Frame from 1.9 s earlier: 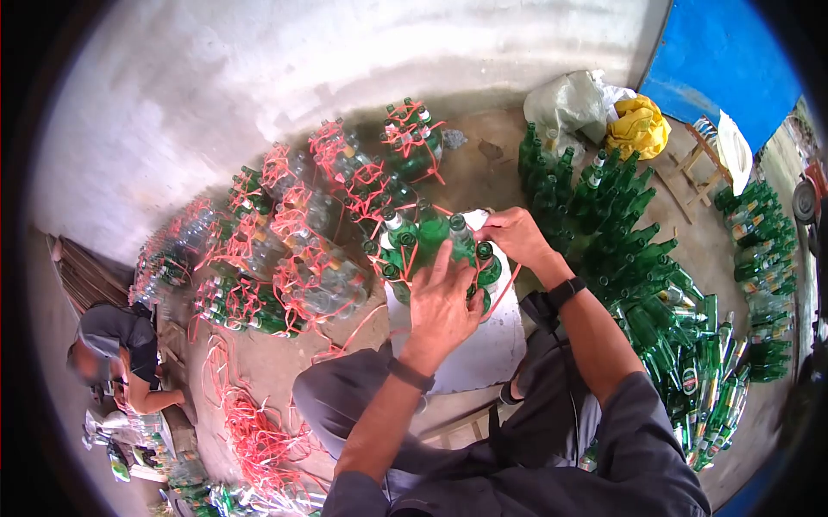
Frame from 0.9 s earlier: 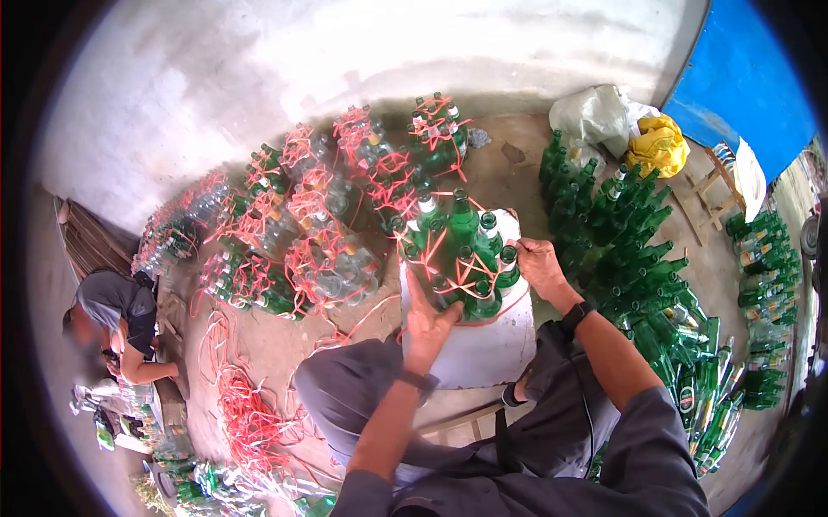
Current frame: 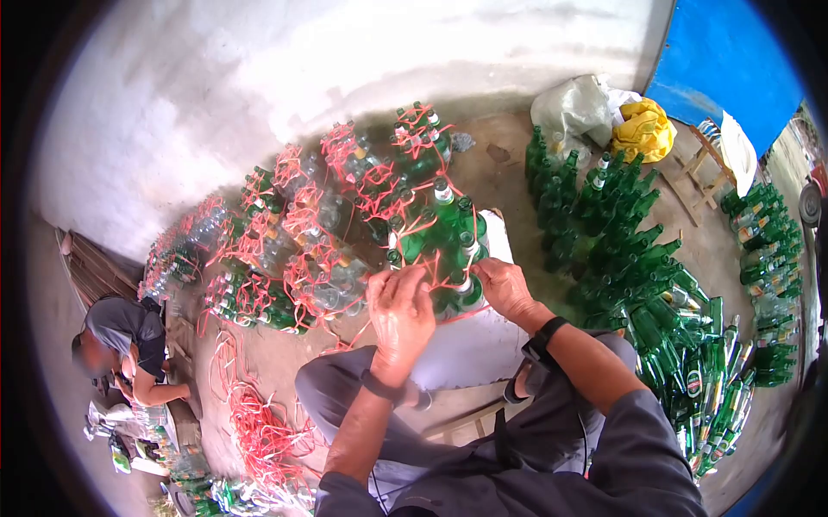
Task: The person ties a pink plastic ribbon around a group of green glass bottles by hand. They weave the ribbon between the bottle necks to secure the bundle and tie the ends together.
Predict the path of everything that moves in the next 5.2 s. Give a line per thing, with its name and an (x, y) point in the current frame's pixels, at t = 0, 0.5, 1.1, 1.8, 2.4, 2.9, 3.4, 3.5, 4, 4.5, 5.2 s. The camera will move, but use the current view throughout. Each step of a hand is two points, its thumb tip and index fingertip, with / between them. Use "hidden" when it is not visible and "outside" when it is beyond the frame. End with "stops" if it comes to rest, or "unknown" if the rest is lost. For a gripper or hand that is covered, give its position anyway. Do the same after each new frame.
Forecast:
pink plastic ribbon: (455, 278) (467, 264) (467, 263) (452, 263) (453, 262) (484, 271) (490, 266) (491, 264) (461, 237) (473, 232) (470, 253)
left hand: (420, 287)/(424, 272) (451, 270)/(458, 231) (450, 270)/(468, 233) (415, 260)/(421, 249) (418, 238)/(421, 237) (468, 276)/(455, 248) (469, 285)/(460, 251) (469, 285)/(460, 251) (468, 285)/(461, 252) (468, 278)/(458, 254) (454, 293)/(451, 262)
right hand: (477, 269)/(476, 272) (468, 268)/(476, 274) (462, 265)/(478, 274) (478, 267)/(487, 272) (475, 269)/(487, 274) (495, 274)/(505, 281) (504, 269)/(514, 274) (506, 267)/(517, 273) (466, 229)/(475, 230) (474, 229)/(478, 234) (479, 252)/(482, 256)

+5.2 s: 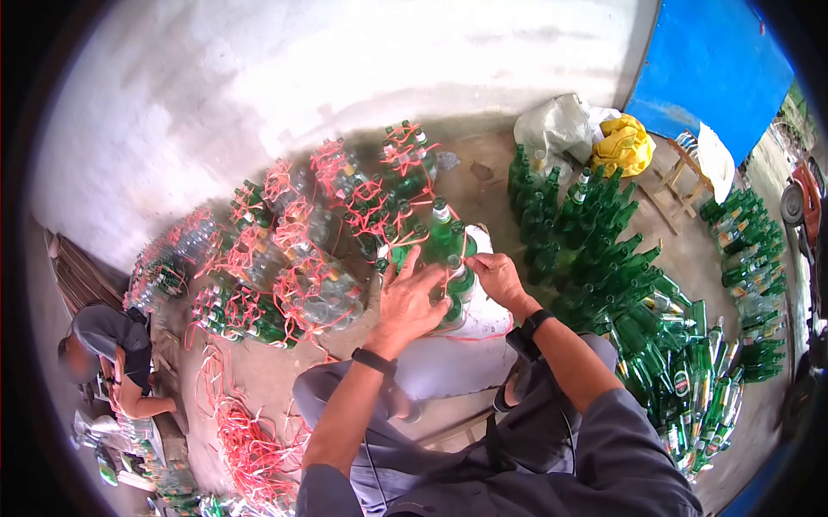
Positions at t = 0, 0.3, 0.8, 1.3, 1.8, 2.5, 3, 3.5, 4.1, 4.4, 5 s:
pink plastic ribbon: (459, 264) (460, 258) (459, 256) (452, 253) (443, 251) (448, 252) (481, 268) (493, 273) (476, 274) (477, 264) (481, 247)
left hand: (446, 300)/(443, 270) (441, 259)/(444, 232) (438, 261)/(454, 234) (432, 253)/(440, 233) (406, 236)/(408, 232) (410, 225)/(412, 224) (467, 272)/(474, 258) (466, 270)/(476, 261) (466, 268)/(473, 266) (466, 268)/(473, 241) (459, 269)/(458, 241)
right hand: (468, 262)/(471, 267) (463, 258)/(471, 262) (460, 256)/(469, 261) (462, 256)/(474, 265) (468, 257)/(478, 266) (486, 270)/(493, 278) (491, 274)/(502, 281) (506, 278)/(513, 286) (474, 286)/(472, 273) (485, 267)/(487, 277) (494, 249)/(500, 258)

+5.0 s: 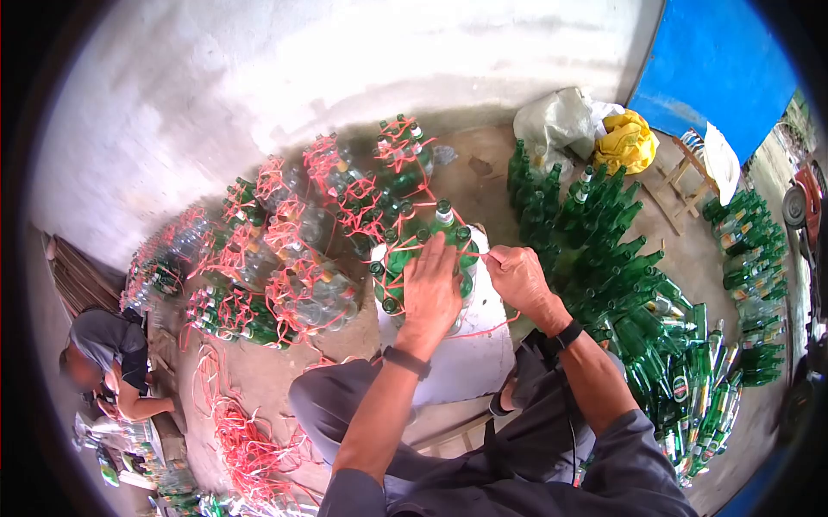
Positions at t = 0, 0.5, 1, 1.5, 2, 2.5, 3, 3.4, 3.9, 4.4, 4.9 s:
pink plastic ribbon: (477, 256) (456, 237) (457, 230) (446, 248) (444, 255) (445, 277) (444, 280) (446, 279) (447, 286) (459, 275) (466, 272)
left hand: (454, 279)/(452, 249) (453, 279)/(454, 249) (455, 280)/(456, 248) (442, 319)/(415, 282) (412, 319)/(383, 308) (353, 276)/(355, 269) (374, 306)/(362, 290) (417, 344)/(416, 336) (426, 284)/(426, 276) (444, 264)/(450, 263) (447, 265)/(455, 263)
right hand: (491, 258)/(498, 268) (463, 230)/(467, 229) (466, 225)/(468, 228) (469, 228)/(468, 240) (471, 231)/(470, 243) (462, 282)/(463, 284) (462, 282)/(460, 281) (463, 284)/(461, 282) (471, 286)/(457, 279) (471, 283)/(470, 278) (480, 285)/(478, 282)

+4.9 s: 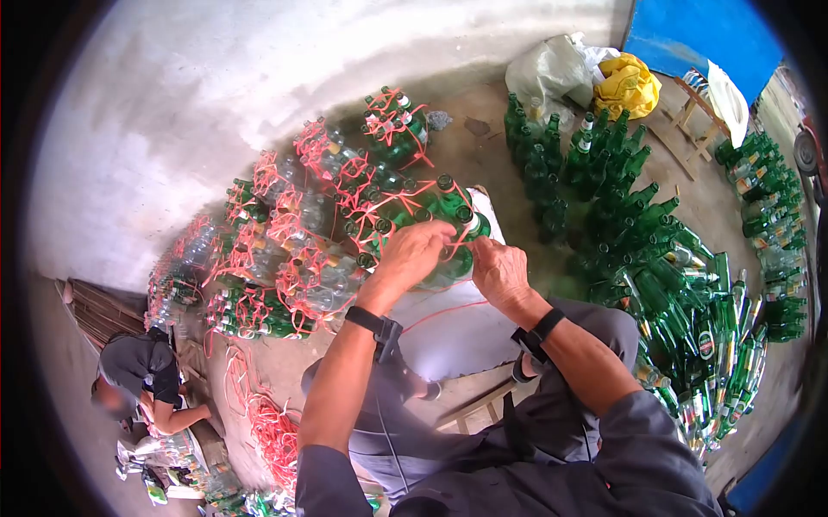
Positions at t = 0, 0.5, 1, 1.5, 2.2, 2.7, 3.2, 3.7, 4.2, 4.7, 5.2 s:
pink plastic ribbon: (462, 240) (466, 236) (462, 237) (460, 236) (436, 229) (437, 226) (446, 233) (468, 235) (472, 236) (454, 208) (464, 200)
left hand: (440, 235)/(449, 232) (448, 241)/(453, 237) (449, 237)/(457, 227) (453, 239)/(453, 223) (406, 210)/(411, 203) (410, 199)/(413, 199) (414, 205)/(421, 200) (451, 258)/(445, 221) (452, 260)/(441, 220) (447, 258)/(438, 218) (449, 260)/(428, 216)
right hand: (479, 252)/(477, 249) (475, 246)/(475, 242) (461, 241)/(471, 254) (460, 246)/(471, 257) (458, 244)/(468, 256) (461, 244)/(468, 255) (472, 246)/(476, 256) (482, 237)/(492, 245) (489, 240)/(501, 248) (461, 192)/(466, 192) (471, 201)/(472, 213)

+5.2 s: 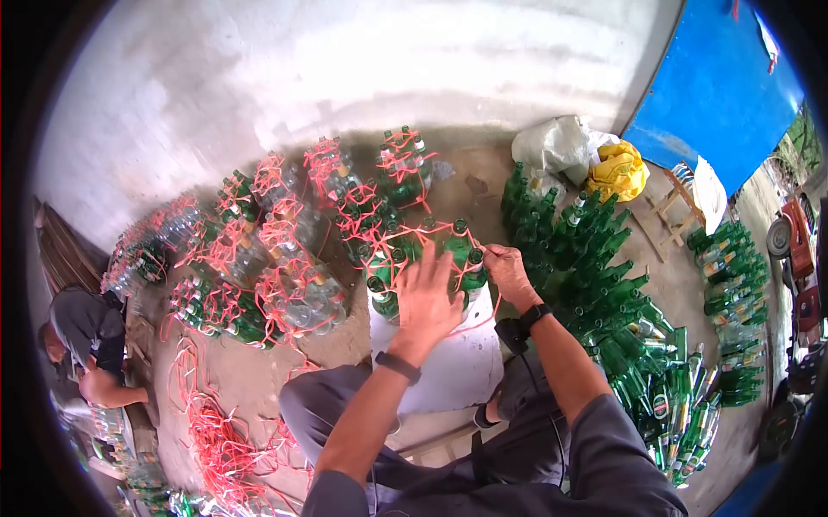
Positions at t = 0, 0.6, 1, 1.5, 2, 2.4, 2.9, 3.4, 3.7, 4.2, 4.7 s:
bundle of green glass bottles: (427, 270) (426, 273) (436, 267) (442, 264) (448, 263) (449, 262) (455, 263) (450, 261) stops
pink plastic ribbon: (474, 248) (463, 260) (457, 289) (471, 280) (475, 272) (465, 281) (453, 282) (452, 280) (450, 276) (454, 269) (455, 268)
left hand: (457, 297)/(449, 254) (446, 312)/(390, 280) (400, 283)/(388, 252) (456, 281)/(468, 262) (465, 282)/(480, 252) (457, 283)/(467, 252) (443, 279)/(450, 271) (436, 278)/(436, 272) (427, 267)/(427, 261) (435, 251)/(437, 249) (434, 246)/(440, 244)
right hand: (479, 250)/(478, 260) (481, 259)/(479, 269) (475, 289)/(478, 293) (473, 282)/(474, 290) (468, 275)/(472, 290) (465, 280)/(465, 282) (460, 284)/(462, 291) (469, 279)/(465, 288) stops

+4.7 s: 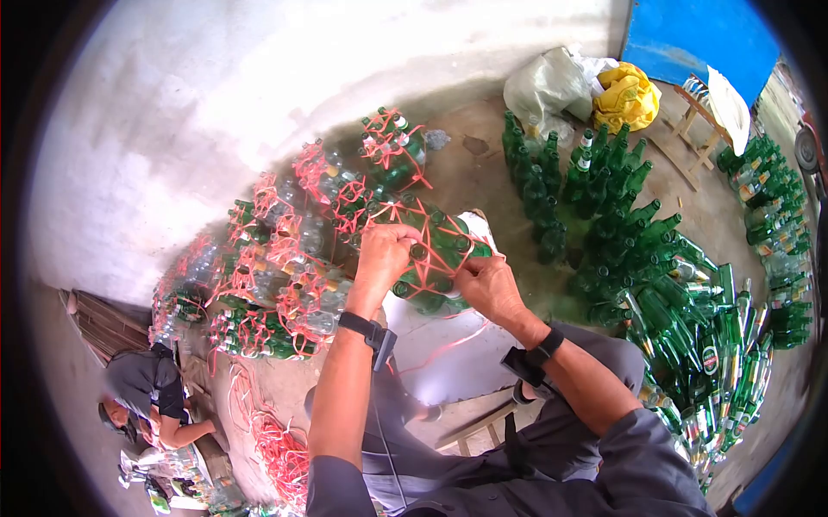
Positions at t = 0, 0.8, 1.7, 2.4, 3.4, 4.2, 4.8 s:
bundle of green glass bottles: (427, 256) (428, 261) (413, 260) (414, 256) (424, 253) (431, 274) (433, 270)
pink plastic ribbon: (437, 261) (458, 274) (474, 264) (462, 255) (464, 247) (443, 295) (443, 294)
left hand: (410, 241)/(417, 238) (462, 285)/(441, 247) (460, 281)/(437, 242) (457, 283)/(435, 242) (453, 290)/(435, 245) (408, 300)/(419, 259) (427, 293)/(437, 253)
right hand: (460, 270)/(460, 276) (473, 272)/(480, 283) (490, 261)/(498, 260) (480, 243)/(486, 244) (461, 233)/(471, 244) (449, 291)/(452, 307) (444, 293)/(455, 306)

